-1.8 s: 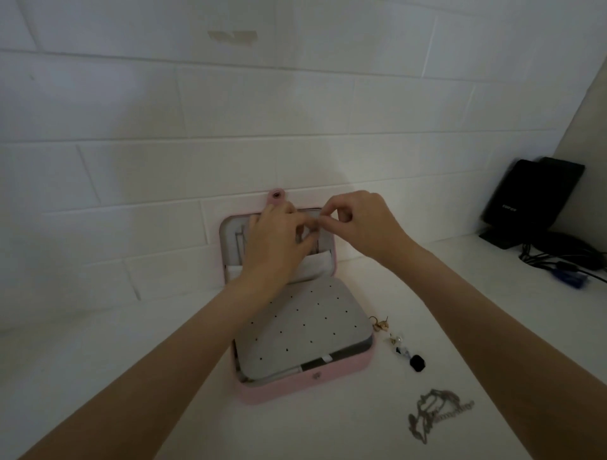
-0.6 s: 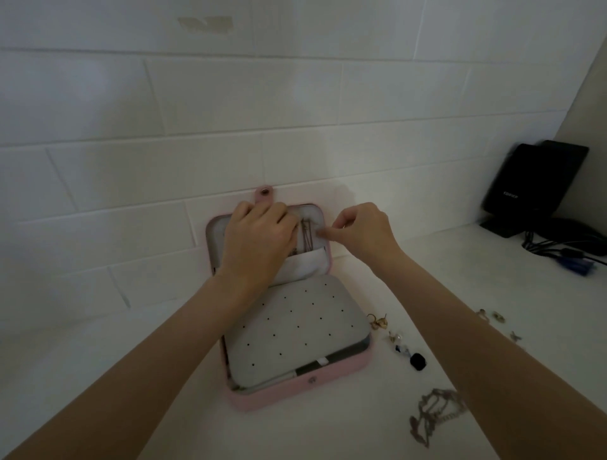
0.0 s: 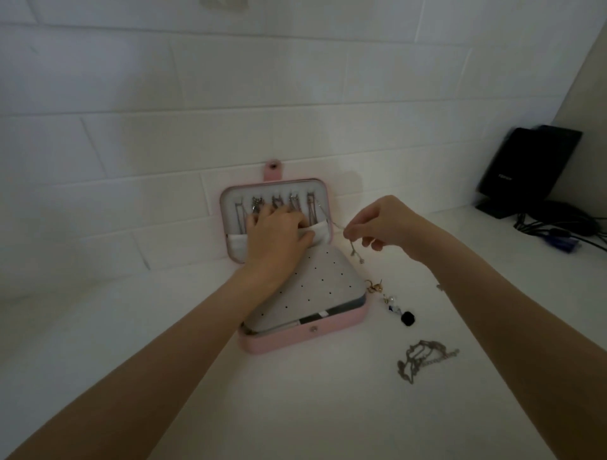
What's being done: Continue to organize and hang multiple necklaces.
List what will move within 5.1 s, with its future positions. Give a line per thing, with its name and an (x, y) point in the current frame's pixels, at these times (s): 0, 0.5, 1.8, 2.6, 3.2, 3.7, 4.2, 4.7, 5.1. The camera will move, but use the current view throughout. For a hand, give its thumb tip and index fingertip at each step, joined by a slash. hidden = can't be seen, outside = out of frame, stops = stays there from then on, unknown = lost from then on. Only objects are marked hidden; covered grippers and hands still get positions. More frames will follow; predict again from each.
thin chain necklace: (340, 229) (315, 207) stops
silver pendant necklace: (423, 359) (423, 359) (423, 359) (422, 358) (411, 330) (415, 313) (430, 342) (459, 336) (451, 305)
left hand: (312, 223)/(306, 221) (310, 227)/(308, 225) (262, 235)/(267, 235) (413, 354)/(405, 350) (422, 291)/(426, 306) (387, 271)/(388, 286) (387, 285)/(384, 305) (399, 331)/(387, 362) (357, 308)/(371, 309)
right hand: (343, 236)/(346, 236) (314, 191)/(315, 191) (324, 230)/(312, 223) (442, 358)/(437, 357) (424, 332)/(407, 319) (432, 321)/(424, 342) (461, 293)/(478, 322) (518, 266)/(546, 295) (514, 249)/(509, 267)

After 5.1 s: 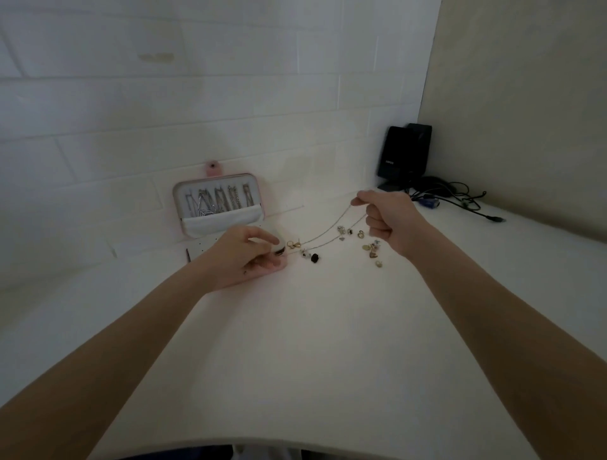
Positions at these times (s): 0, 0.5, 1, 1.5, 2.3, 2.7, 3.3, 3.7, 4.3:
silver pendant necklace: (328, 235) (314, 218) (302, 223) (323, 237) (301, 230) (264, 221) (241, 194) (228, 147) (229, 158)
left hand: (271, 247)/(280, 247) (251, 213)/(260, 218) (260, 144)/(264, 153) (317, 163)/(316, 174) (296, 192)/(312, 196) (279, 186)/(287, 197) (225, 178)/(231, 185) (208, 172)/(215, 178) (225, 181)/(231, 186)
right hand: (357, 195)/(353, 205) (354, 180)/(352, 195) (338, 286)/(330, 292) (320, 178)/(309, 173) (296, 137)/(299, 138) (287, 179)/(286, 188) (232, 178)/(235, 182) (228, 116)/(226, 122) (223, 134)/(226, 140)

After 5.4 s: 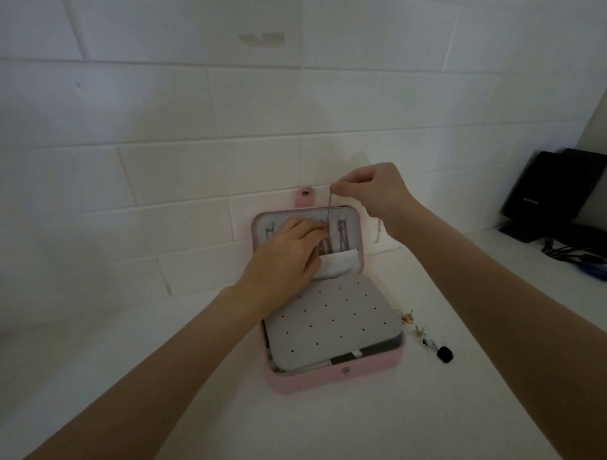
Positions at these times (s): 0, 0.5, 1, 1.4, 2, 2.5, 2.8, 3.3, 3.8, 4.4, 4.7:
silver pendant necklace: (329, 207) (319, 200) (337, 200) (344, 206) (347, 209) (346, 236) (330, 226) (323, 229) (325, 234) (365, 243) (347, 233)
left hand: (317, 249)/(322, 240) (312, 238)/(317, 223) (302, 249)/(311, 228) (302, 251)/(310, 231) (302, 254)/(309, 234) (322, 240)/(327, 230) (318, 227)/(315, 223) (312, 220)/(304, 226) (310, 227)/(304, 231) (309, 245)/(313, 233) (311, 256)/(309, 234)
right hand: (329, 186)/(332, 186) (317, 179)/(321, 180) (342, 186)/(347, 188) (349, 196)/(353, 197) (356, 195)/(361, 198) (346, 236)/(348, 236) (328, 214)/(331, 215) (327, 207)/(334, 213) (329, 222)/(338, 233) (376, 254)/(374, 255) (354, 229)/(353, 223)

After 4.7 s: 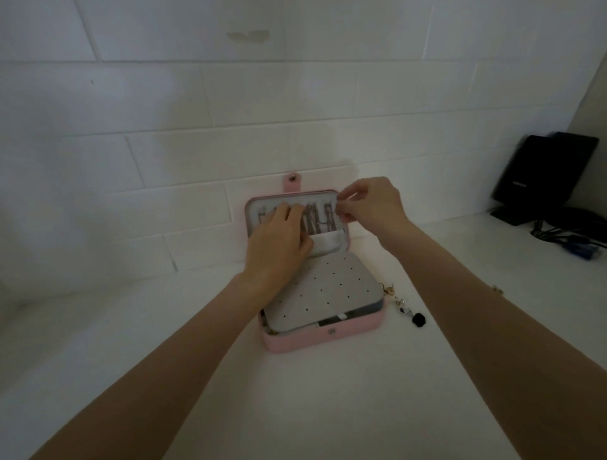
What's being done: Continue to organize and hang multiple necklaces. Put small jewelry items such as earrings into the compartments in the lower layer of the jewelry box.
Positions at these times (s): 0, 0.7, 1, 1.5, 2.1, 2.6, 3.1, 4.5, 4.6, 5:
pink jewelry box: (311, 275) (317, 283) (318, 282) (317, 284) (317, 283) (314, 287) (318, 287) (317, 261) stops
silver pendant necklace: (332, 212) (319, 225) (319, 230) (319, 227) (319, 228) (319, 228) hidden hidden hidden hidden
left hand: (300, 234)/(299, 215) (318, 238)/(312, 234) (319, 238)/(313, 234) (319, 238)/(312, 233) (308, 233)/(303, 224) (327, 328)/(304, 285) (274, 225)/(271, 219) (254, 191)/(269, 201) (258, 189)/(269, 196) (259, 186)/(269, 197)
right hand: (339, 209)/(338, 204) (326, 217)/(322, 217) (322, 238)/(317, 235) (329, 223)/(318, 222) (353, 221)/(337, 219) (349, 323)/(336, 265) (349, 221)/(352, 212) (341, 185)/(338, 189) stops

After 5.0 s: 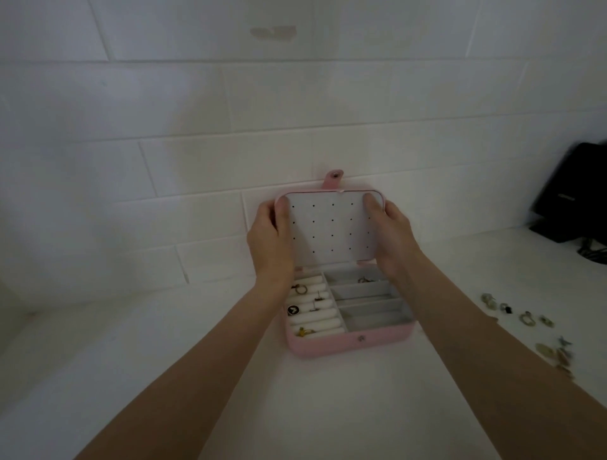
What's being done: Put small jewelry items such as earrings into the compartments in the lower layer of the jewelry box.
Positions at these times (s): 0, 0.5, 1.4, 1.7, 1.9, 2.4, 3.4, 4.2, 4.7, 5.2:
pink jewelry box: (341, 276) (351, 277) (348, 281) (350, 279) (353, 282) (367, 367) stops
small silver ring: (440, 342) (440, 342) (440, 342) (440, 342) (450, 339) (342, 318) (323, 325) hidden hidden hidden
left hand: (279, 196)/(289, 208) (312, 250)/(328, 243) (374, 316)/(379, 290) (370, 325)/(377, 315) (374, 333)/(379, 321) (305, 300)/(325, 304) (326, 340)/(323, 325) (336, 311)/(336, 308) (338, 329)/(334, 309) (339, 329)/(336, 309)
right hand: (367, 194)/(362, 196) (367, 200)/(367, 202) (415, 291)/(412, 292) (438, 358)/(442, 347) (452, 343)/(453, 339) (341, 317)/(333, 315) (326, 324)/(322, 318) (383, 335)/(378, 334) (395, 311)/(390, 310) (395, 318)/(389, 315)

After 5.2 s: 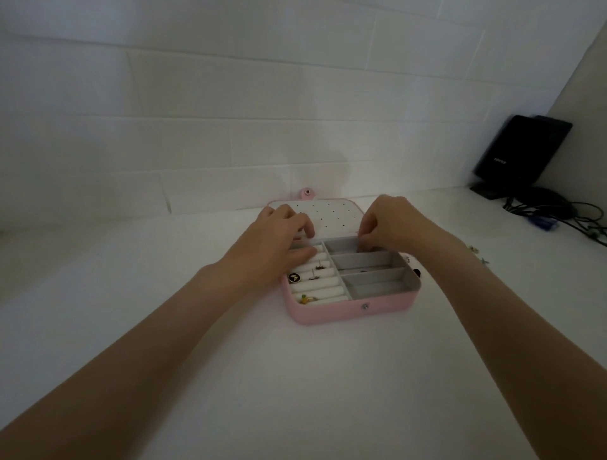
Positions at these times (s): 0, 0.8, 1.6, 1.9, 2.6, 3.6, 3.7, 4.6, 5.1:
black stone ring: (417, 273) (417, 273) (417, 273) (417, 273) (417, 273) (417, 273) (413, 270) (369, 232) (339, 207)
thin silver ring: (357, 242) (344, 230) (357, 241) (331, 224) hidden hidden hidden hidden hidden
left hand: (316, 246)/(313, 232) (324, 226)/(327, 227) (333, 252)/(343, 246) (339, 231)/(346, 220) (339, 252)/(342, 252) (334, 249)/(342, 243) (340, 246)/(344, 245) (366, 239)/(345, 238) (337, 217)/(340, 228)
right hand: (361, 240)/(357, 239) (338, 221)/(340, 227) (359, 234)/(362, 233) (334, 219)/(334, 231) (360, 245)/(350, 244) (418, 260)/(415, 259) (419, 281)/(413, 278) (384, 238)/(384, 239) (342, 207)/(335, 206)

